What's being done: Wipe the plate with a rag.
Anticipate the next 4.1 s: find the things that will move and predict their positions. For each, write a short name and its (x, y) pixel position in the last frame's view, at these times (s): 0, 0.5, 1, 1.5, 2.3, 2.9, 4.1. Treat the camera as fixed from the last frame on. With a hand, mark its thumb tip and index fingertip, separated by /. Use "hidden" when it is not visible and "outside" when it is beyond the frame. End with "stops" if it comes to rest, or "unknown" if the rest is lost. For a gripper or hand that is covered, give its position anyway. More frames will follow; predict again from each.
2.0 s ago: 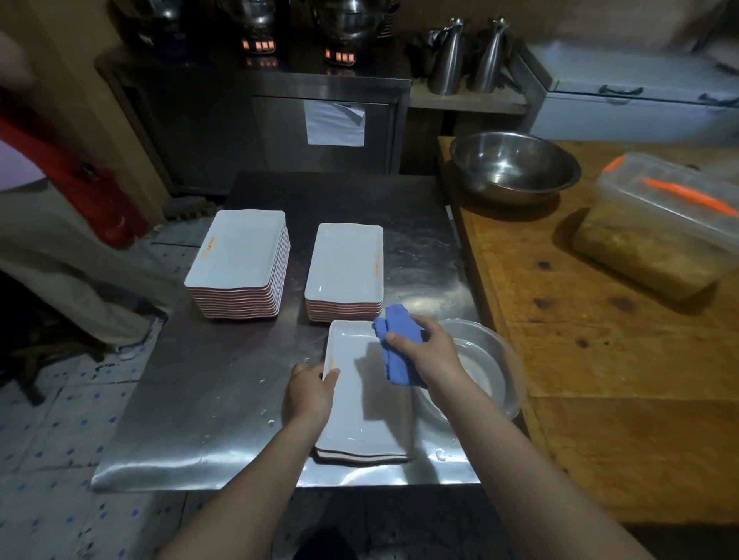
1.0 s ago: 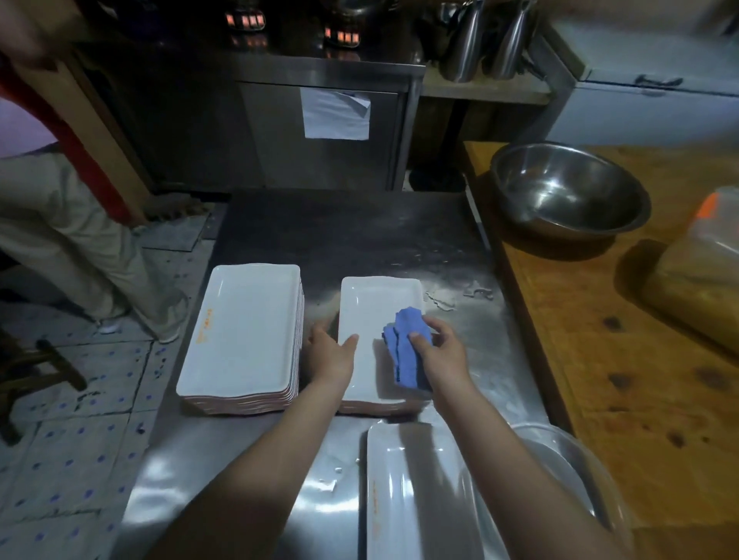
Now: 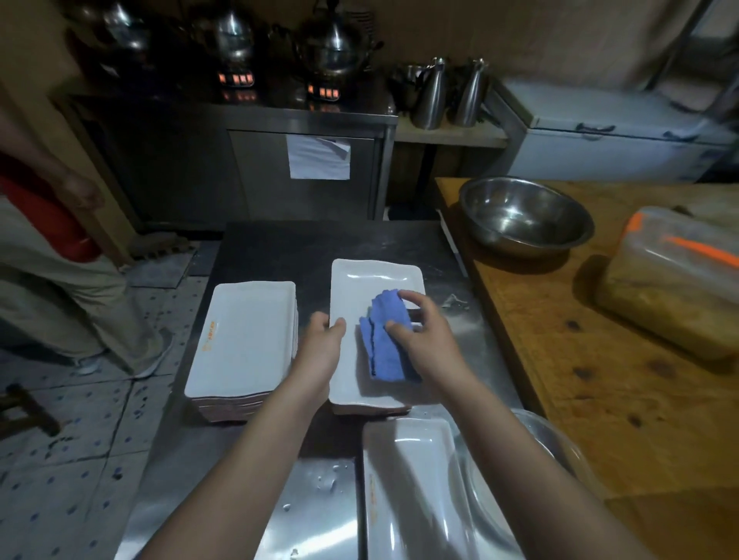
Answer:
blue rag: (388, 335) (427, 402) (429, 461) (416, 389) (410, 425) (420, 423) (411, 461)
white rectangular plate: (379, 333) (417, 394) (472, 469) (416, 456) (393, 433) (405, 465) (372, 445)
left hand: (341, 314)/(340, 322) (379, 380)/(377, 384) (409, 438)/(435, 423) (350, 420)/(386, 442) (313, 389)/(355, 415) (332, 426)/(376, 459) (303, 414)/(338, 440)
right hand: (385, 317)/(394, 290) (418, 384)/(450, 334) (428, 459)/(410, 392) (419, 397)/(431, 342) (409, 438)/(424, 372) (426, 436)/(442, 370) (421, 471)/(434, 397)

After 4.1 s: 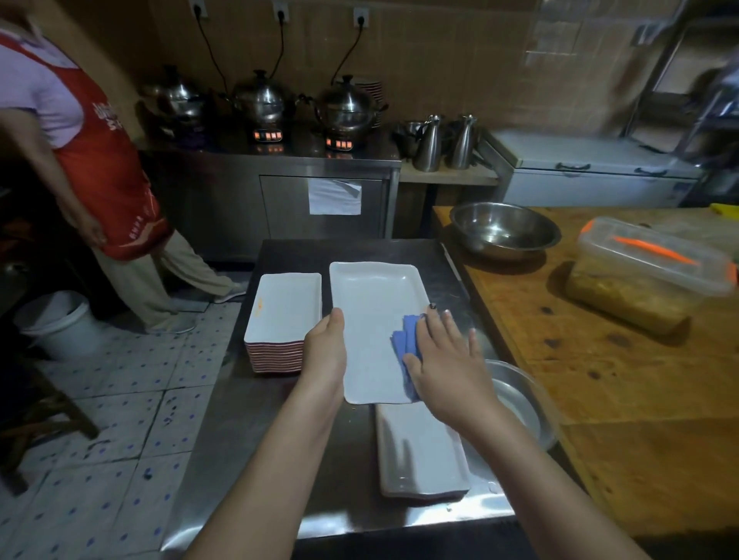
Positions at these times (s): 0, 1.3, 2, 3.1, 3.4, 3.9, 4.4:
blue rag: (405, 346) (393, 350) (396, 315) (412, 353) (440, 367) (461, 393) (453, 402)
white rectangular plate: (380, 333) (386, 338) (386, 343) (391, 360) (406, 394) (409, 427) (410, 431)
left hand: (339, 306)/(360, 318) (341, 304)/(361, 319) (338, 305)/(360, 321) (345, 328)/(368, 340) (366, 360)/(390, 377) (381, 402)/(391, 419) (378, 408)/(384, 432)
right hand: (411, 347)/(420, 310) (392, 348)/(396, 320) (396, 313)/(404, 289) (410, 348)/(425, 321) (438, 370)/(448, 346) (459, 385)/(469, 357) (449, 392)/(459, 368)

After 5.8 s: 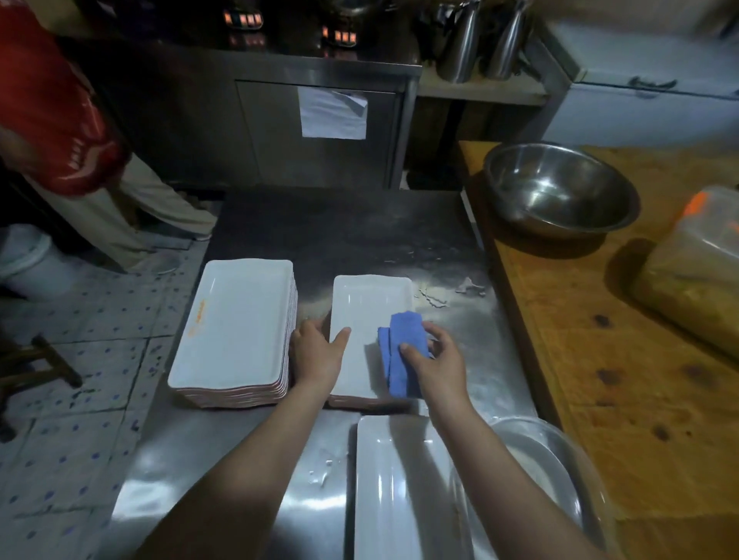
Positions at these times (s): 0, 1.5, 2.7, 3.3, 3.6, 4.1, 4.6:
blue rag: (403, 352) (447, 473) (339, 499) (316, 491) (392, 458) (375, 458) (349, 449)
white rectangular plate: (371, 336) (473, 555) outside outside outside outside outside
left hand: (346, 328)/(320, 328) (387, 429)/(398, 428) (289, 545)/outside (290, 550)/(342, 551) (259, 548)/outside (252, 540)/outside (249, 537)/(298, 536)
right hand: (403, 340)/(417, 322) (432, 456)/(468, 395) (339, 512)/(342, 419) (316, 519)/(315, 428) (390, 484)/(411, 405) (375, 482)/(401, 402) (340, 471)/(371, 394)

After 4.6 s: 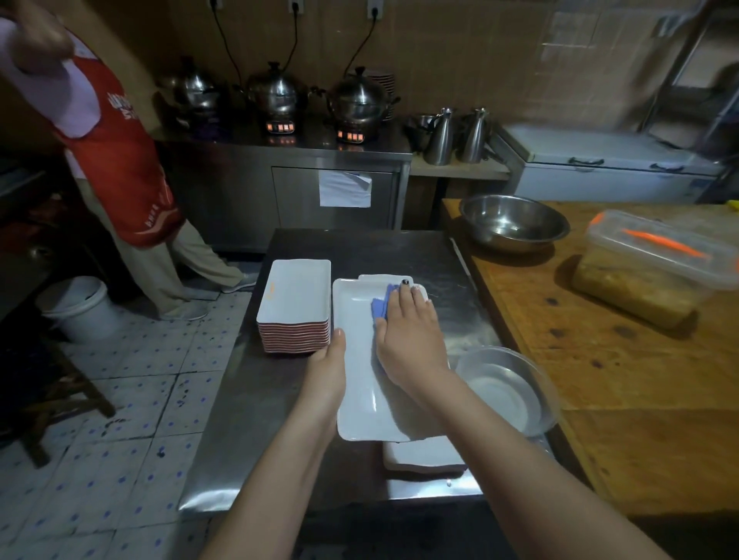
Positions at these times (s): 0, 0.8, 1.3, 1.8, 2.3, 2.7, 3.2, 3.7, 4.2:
blue rag: (383, 307) (392, 358) (398, 348) (403, 369) (415, 369) (454, 373) (446, 367) (438, 369) (426, 341)
white rectangular plate: (387, 360) (375, 347) (381, 364) (388, 371) (392, 389) (397, 403) (404, 412) (411, 422) (416, 434)
left hand: (338, 328)/(360, 338) (331, 312)/(352, 328) (337, 327)/(358, 345) (345, 335)/(366, 354) (348, 352)/(363, 365) (359, 361)/(379, 383) (379, 373)/(386, 397) (385, 386)/(381, 402) (362, 332)/(361, 334)
right hand: (380, 312)/(394, 281) (393, 361)/(398, 321) (401, 350)/(406, 315) (400, 368)/(401, 348) (412, 368)/(427, 339) (445, 364)/(464, 344) (451, 358)/(456, 343) (443, 356)/(445, 344) (431, 332)/(433, 321)

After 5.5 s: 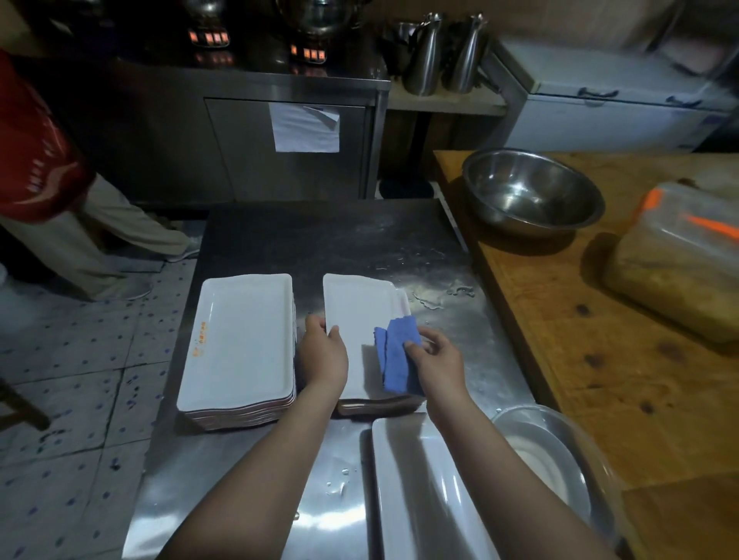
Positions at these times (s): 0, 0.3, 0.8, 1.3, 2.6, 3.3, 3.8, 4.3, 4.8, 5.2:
blue rag: (398, 354) (418, 343) (441, 405) (503, 498) (499, 447) (479, 484) (490, 451) (450, 545) (493, 420) (475, 445)
white rectangular plate: (366, 337) (367, 332) (426, 379) (501, 466) (490, 526) (472, 516) (474, 499) (461, 467) (469, 477) (452, 467)
left hand: (328, 325)/(328, 329) (328, 320)/(324, 321) (381, 358)/(385, 360) (440, 438)/(471, 451) (415, 511)/(455, 526) (409, 510)/(424, 506) (413, 491)/(407, 489) (397, 463)/(412, 476) (418, 466)/(416, 472) (399, 460)/(402, 464)
right hand: (407, 340)/(412, 327) (428, 329)/(435, 313) (441, 372)/(466, 352) (515, 480)/(496, 433) (506, 473)/(507, 395) (485, 515)/(478, 447) (501, 471)/(493, 416) outside/(432, 489) (501, 438)/(492, 384) (483, 459)/(470, 414)

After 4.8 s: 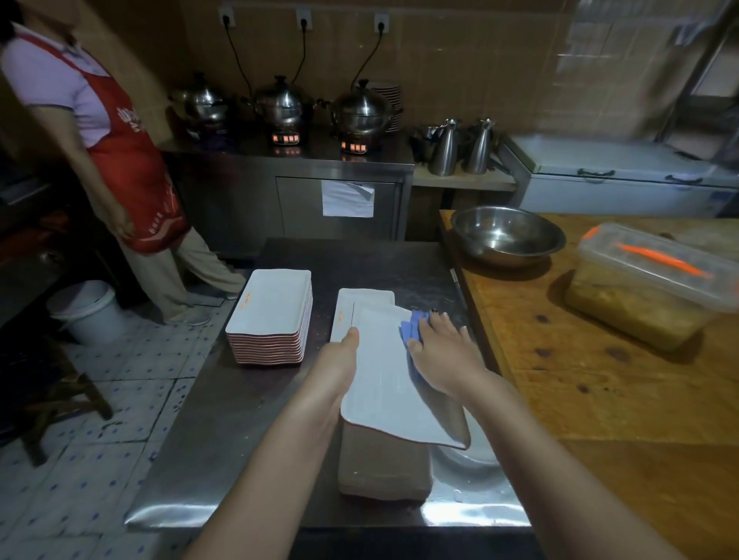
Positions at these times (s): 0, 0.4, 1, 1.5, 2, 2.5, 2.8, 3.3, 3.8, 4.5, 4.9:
blue rag: (413, 330) (400, 344) (442, 356) (421, 372) (400, 366) (386, 328) (381, 317) (380, 313) (388, 292) (379, 338) (380, 315)
white rectangular plate: (400, 374) (391, 371) (386, 414) (380, 430) (382, 444) (391, 451) stops
white rectangular plate: (356, 304) (356, 304) (356, 304) (356, 304) (356, 304) (356, 304) (358, 295) (353, 281) (353, 275) (402, 328) (422, 358)
left hand: (352, 327)/(359, 352) (343, 326)/(352, 349) (354, 378)/(364, 394) (353, 398)/(355, 410) (353, 407)/(349, 415) (340, 333)/(334, 334) (348, 319)/(335, 320) (332, 305)/(332, 309) (331, 291)/(328, 298) (352, 314)/(371, 317) (358, 320)/(377, 323)
right hand: (413, 334)/(418, 314) (400, 344)/(403, 332) (437, 351)/(451, 329) (415, 369)/(426, 345) (395, 361)/(405, 338) (382, 325)/(392, 309) (375, 314)/(386, 299) (375, 309)/(385, 296) (379, 288)/(393, 271) (377, 331)/(378, 302) (383, 314)/(380, 283)

